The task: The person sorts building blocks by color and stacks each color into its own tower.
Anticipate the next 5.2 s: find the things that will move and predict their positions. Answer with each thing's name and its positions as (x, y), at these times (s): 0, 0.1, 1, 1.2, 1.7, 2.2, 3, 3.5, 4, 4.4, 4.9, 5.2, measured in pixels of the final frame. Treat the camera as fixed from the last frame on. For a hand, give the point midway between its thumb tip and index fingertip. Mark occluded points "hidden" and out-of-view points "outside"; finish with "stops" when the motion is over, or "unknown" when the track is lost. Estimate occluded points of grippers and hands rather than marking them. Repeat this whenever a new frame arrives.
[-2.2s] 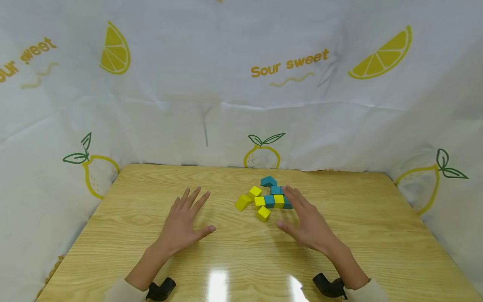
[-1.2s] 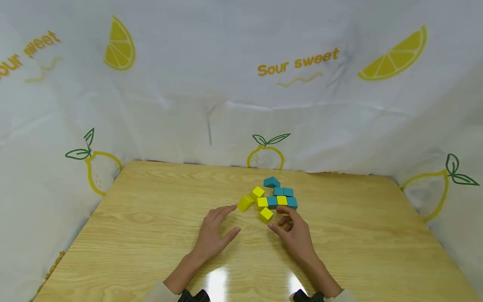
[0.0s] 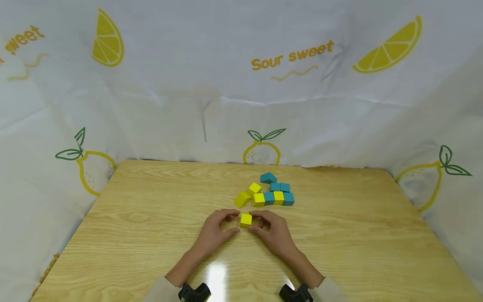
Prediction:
yellow cube: (246, 220) (245, 221) (220, 228) (214, 227) (205, 224) stops
yellow cube: (259, 200) (259, 200) (259, 200) (259, 200) (259, 200) (259, 200) (259, 200) (259, 200) (259, 200) (257, 203) (252, 208) (250, 211)
left hand: (245, 222) (245, 223) (223, 229) (216, 229) (208, 225) stops
right hand: (255, 222) (253, 223) (227, 229) (220, 229) (213, 225) (213, 224) (225, 218) (255, 205) (263, 201) (261, 204) (256, 209) (256, 212)

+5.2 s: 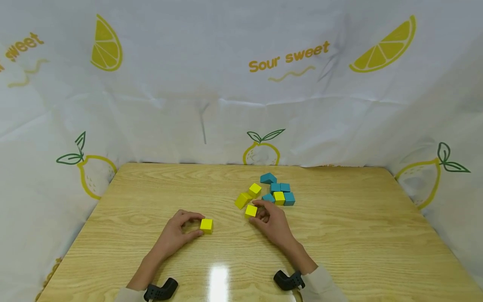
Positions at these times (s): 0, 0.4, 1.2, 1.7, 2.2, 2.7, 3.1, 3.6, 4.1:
yellow cube: (251, 211) (247, 214) (225, 222) (218, 225) stops
right hand: (257, 212) (252, 215) (229, 224) (223, 226) (222, 226) (223, 226) (232, 217) (263, 207) (279, 200)

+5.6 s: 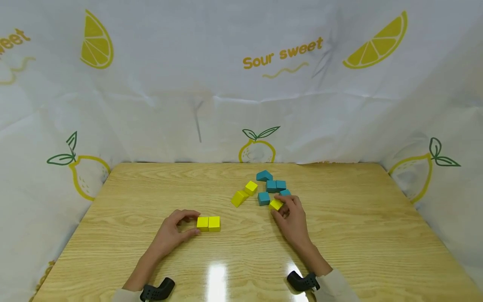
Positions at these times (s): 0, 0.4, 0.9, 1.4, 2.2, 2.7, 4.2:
yellow cube: (275, 205) (273, 210) (273, 210) (272, 212) (267, 211) (241, 212) (201, 218)
right hand: (279, 205) (278, 210) (276, 211) (277, 213) (275, 212) (249, 213) (208, 219)

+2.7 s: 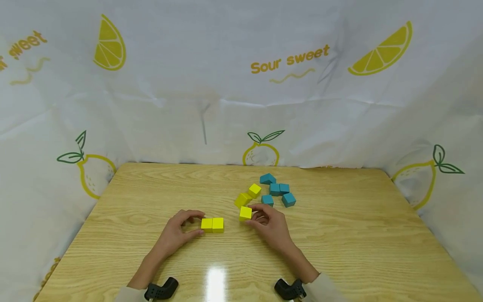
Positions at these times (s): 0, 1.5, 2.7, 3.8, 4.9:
yellow cube: (245, 214) (206, 219) stops
right hand: (253, 215) (212, 220) (212, 220) (251, 193) (261, 189)

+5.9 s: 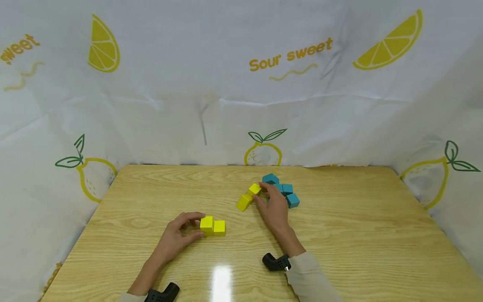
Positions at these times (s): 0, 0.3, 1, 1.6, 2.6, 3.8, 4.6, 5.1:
yellow cube: (254, 190) (254, 190) (254, 189) (254, 189) (224, 216) (218, 223) stops
right hand: (261, 190) (262, 189) (262, 190) (261, 191) (233, 216) (225, 224) (237, 211) (249, 204)

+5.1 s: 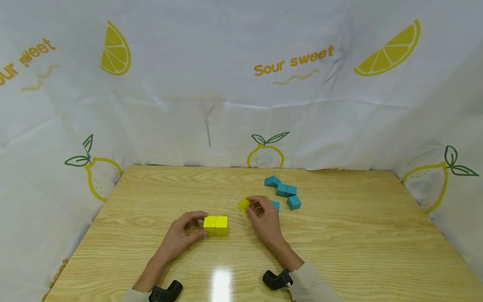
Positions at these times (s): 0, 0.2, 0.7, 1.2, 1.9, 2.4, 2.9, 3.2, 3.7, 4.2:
yellow roof-shaped block: (245, 204) (245, 204) (246, 203) (246, 203) (245, 203) (244, 207) (243, 208) (243, 208) (241, 205) (235, 205)
right hand: (251, 205) (251, 206) (253, 203) (253, 201) (250, 202) (248, 207) (248, 208) (248, 209) (247, 206) (241, 206)

